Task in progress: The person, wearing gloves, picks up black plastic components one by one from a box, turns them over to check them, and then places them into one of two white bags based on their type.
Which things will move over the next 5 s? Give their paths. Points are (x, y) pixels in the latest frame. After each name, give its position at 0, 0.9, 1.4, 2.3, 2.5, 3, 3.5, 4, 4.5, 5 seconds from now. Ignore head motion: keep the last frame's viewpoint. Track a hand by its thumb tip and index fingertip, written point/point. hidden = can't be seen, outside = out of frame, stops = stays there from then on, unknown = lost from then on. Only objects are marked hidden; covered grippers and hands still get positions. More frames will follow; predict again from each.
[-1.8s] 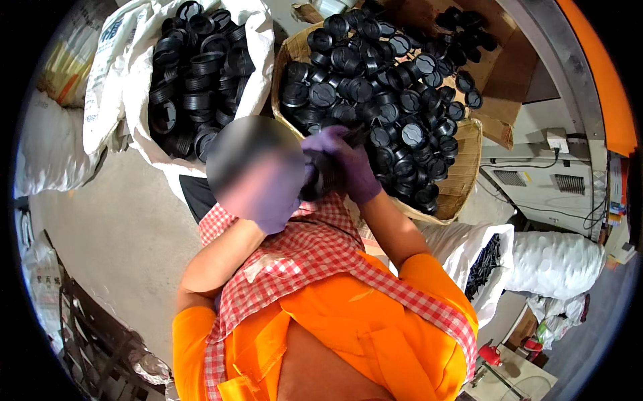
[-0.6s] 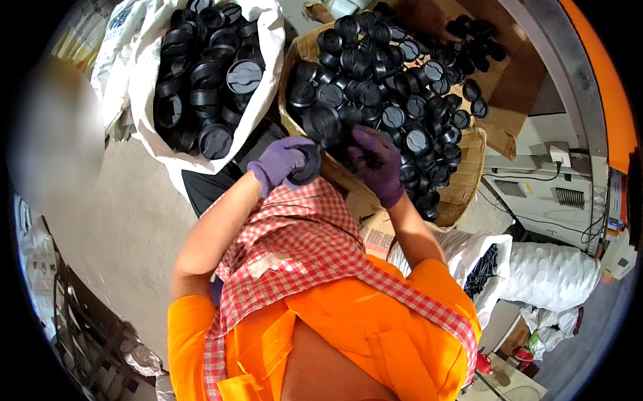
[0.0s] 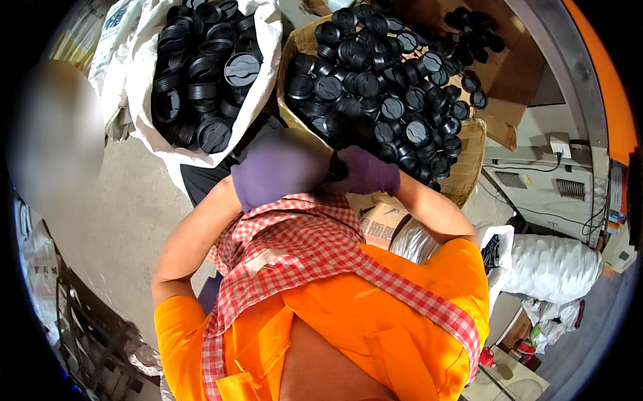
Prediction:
large white woven sack: (203, 84) (203, 84) (203, 84) (190, 63) (191, 69) (182, 71) (189, 78) stops
black threaded cap: (300, 163) (293, 175) (254, 76) hidden hidden hidden hidden hidden hidden hidden
black threaded cap: hidden hidden hidden hidden hidden hidden (339, 119) (307, 158) (303, 158) (304, 173)
left hand: (297, 182)/(322, 163) (298, 174)/(310, 151) (251, 88)/(275, 66) (101, 114)/(95, 103) (118, 115)/(114, 94) (234, 140)/(233, 131) (312, 128)/(310, 116) (303, 158)/(304, 132) (301, 169)/(304, 150) (301, 172)/(307, 144)
right hand: (328, 191)/(322, 171) (333, 146)/(329, 135) (460, 165)/(467, 165) (484, 141)/(488, 136) (422, 110)/(421, 105) (314, 103)/(326, 78) (337, 125)/(355, 108) (333, 170)/(334, 150) (317, 168)/(319, 159) (319, 136)/(316, 135)

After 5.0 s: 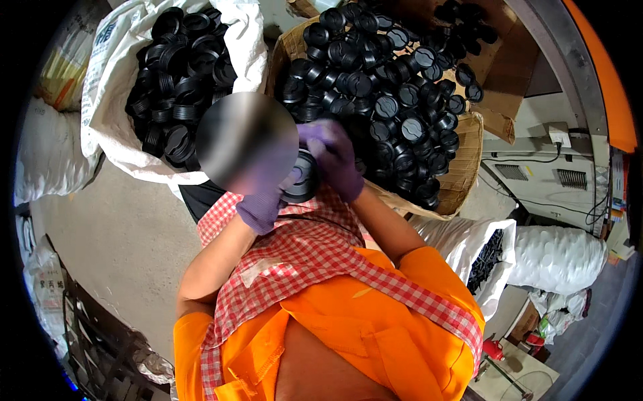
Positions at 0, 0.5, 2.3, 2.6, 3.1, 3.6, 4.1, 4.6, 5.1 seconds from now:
black threaded cap: hidden hidden (301, 180) (232, 112) hidden hidden hidden hidden hidden
black threaded cap: hidden hidden hidden hidden (334, 114) (273, 157) (227, 109) hidden hidden
black threaded cap: hidden hidden hidden hidden hidden hidden hidden (321, 124) (271, 158)
left hand: (296, 176)/(301, 148) (271, 140)/(267, 112) (302, 176)/(313, 143) (246, 127)/(236, 85) (304, 134)/(293, 100) (287, 173)/(293, 153) (226, 117)/(221, 72) (295, 149)/(284, 117) (268, 159)/(282, 128)
right hand: (313, 139)/(309, 138) (336, 125)/(335, 116) (314, 171)/(318, 155) (343, 164)/(345, 149) (344, 142)/(346, 120) (348, 192)/(336, 194) (363, 136)/(362, 122) (339, 144)/(341, 131) (342, 177)/(336, 173)

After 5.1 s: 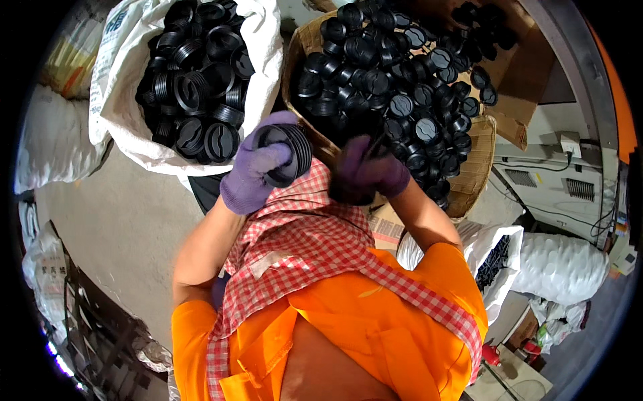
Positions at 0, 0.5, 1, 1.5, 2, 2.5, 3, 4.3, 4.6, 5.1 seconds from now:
black threaded cap: (284, 154) (260, 124) hidden hidden hidden hidden hidden hidden hidden hidden
black threaded cap: hidden hidden (331, 102) (299, 158) (297, 181) (328, 161) hidden hidden hidden hidden
black threaded cap: hidden hidden hidden (428, 130) (428, 130) (428, 130) (427, 121) (332, 159) (317, 129) hidden
left hand: (281, 156)/(295, 124) (247, 123)/(252, 86) (295, 117)/(308, 119) (295, 161)/(305, 135) (285, 174)/(299, 147) (321, 159)/(328, 133) (298, 136)/(292, 102) (317, 157)/(331, 134) (282, 137)/(299, 105) (337, 136)/(338, 124)
right hand: (355, 176)/(349, 171) (374, 95)/(373, 93) (335, 116)/(337, 105) (328, 159)/(320, 142) (330, 193)/(327, 188) (337, 127)/(337, 122) (422, 122)/(421, 119) (342, 139)/(340, 132) (388, 133)/(385, 125) (386, 153)/(383, 147)

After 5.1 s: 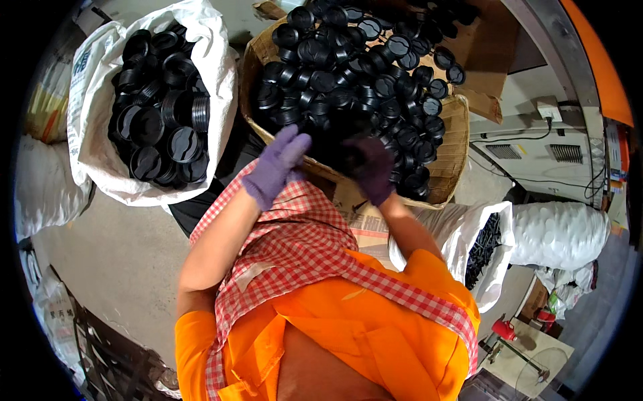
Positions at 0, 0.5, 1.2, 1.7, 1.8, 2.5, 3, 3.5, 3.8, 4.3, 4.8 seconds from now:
black threaded cap: (337, 150) (290, 179) (267, 164) (254, 171) (280, 170) hidden hidden hidden hidden hidden hidden
black threaded cap: hidden hidden hidden hidden hidden (365, 69) (293, 163) (280, 192) (282, 180) (188, 96) hidden
black threaded cap: hidden hidden hidden hidden hidden hidden (308, 119) (329, 199) (304, 176) hidden hidden
bunch of black plastic sprues: hidden hidden (304, 159) (329, 139) (323, 130) hidden hidden (315, 173) (326, 130) (460, 147) (515, 226)
left hand: (298, 143)/(299, 131) (281, 176)/(293, 161) (268, 165)/(267, 137) (250, 166)/(268, 137) (282, 172)/(296, 141) (260, 144)/(249, 109) (288, 160)/(296, 143) (269, 185)/(284, 170) (282, 180)/(300, 142) (184, 110)/(185, 76) (127, 112)/(109, 98)
right hand: (354, 151)/(349, 146) (311, 179)/(300, 154) (294, 166)/(289, 144) (312, 157)/(302, 155) (294, 148)/(288, 142) (368, 75)/(373, 74) (328, 141)/(326, 125) (312, 205)/(303, 199) (302, 147)/(294, 143) (452, 135)/(455, 134) (511, 221)/(517, 218)

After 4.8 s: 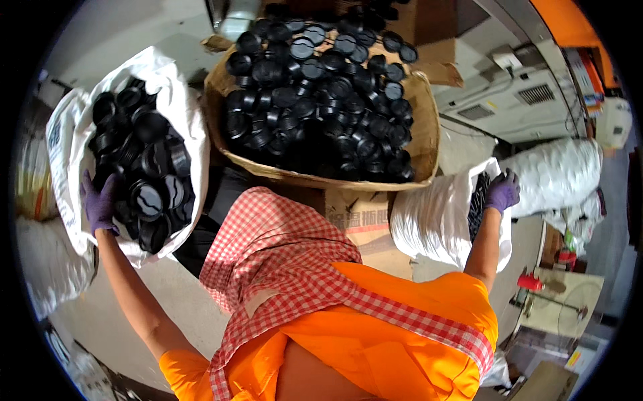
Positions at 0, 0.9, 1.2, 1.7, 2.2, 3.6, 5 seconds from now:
left hand: (107, 178)/(88, 169) (155, 252)/(141, 237) (176, 235)/(164, 217) (203, 196)/(180, 170) (214, 222)/(187, 198) (214, 225)/(195, 200) (216, 222)/(197, 195)
right hand: (499, 174)/(504, 169) (313, 58)/(326, 39) (311, 99)/(315, 97) (310, 128)/(303, 115) (266, 42)/(267, 13) (334, 72)/(333, 62) (349, 103)/(353, 92)

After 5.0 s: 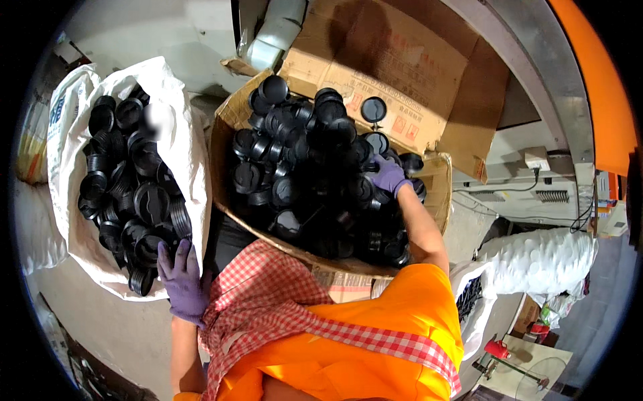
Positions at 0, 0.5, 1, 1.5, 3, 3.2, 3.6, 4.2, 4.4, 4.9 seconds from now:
black threaded cap: hidden (433, 165) (268, 258) (247, 283) hidden hidden hidden hidden hidden hidden
black threaded cap: hidden hidden hidden hidden (260, 271) (214, 300) (260, 292) hidden hidden hidden
black threaded cap: hidden hidden hidden hidden hidden hidden hidden hidden (291, 234) (250, 299)
left hand: (205, 272)/(190, 245) (210, 265)/(193, 238) (250, 299)/(257, 254) (250, 287)/(251, 264) (265, 276)/(262, 247) (233, 310)/(240, 284) (250, 293)/(258, 273) (246, 268)/(235, 233) (281, 271)/(279, 239) (241, 292)/(250, 280)
right hand: (367, 170)/(374, 157) (407, 186)/(410, 173) (302, 283)/(291, 256) (267, 276)/(262, 267) (292, 265)/(284, 262) (292, 319)/(297, 324) (286, 249)/(277, 244) (361, 180)/(366, 168) (333, 231)/(326, 219) (280, 308)/(276, 301)

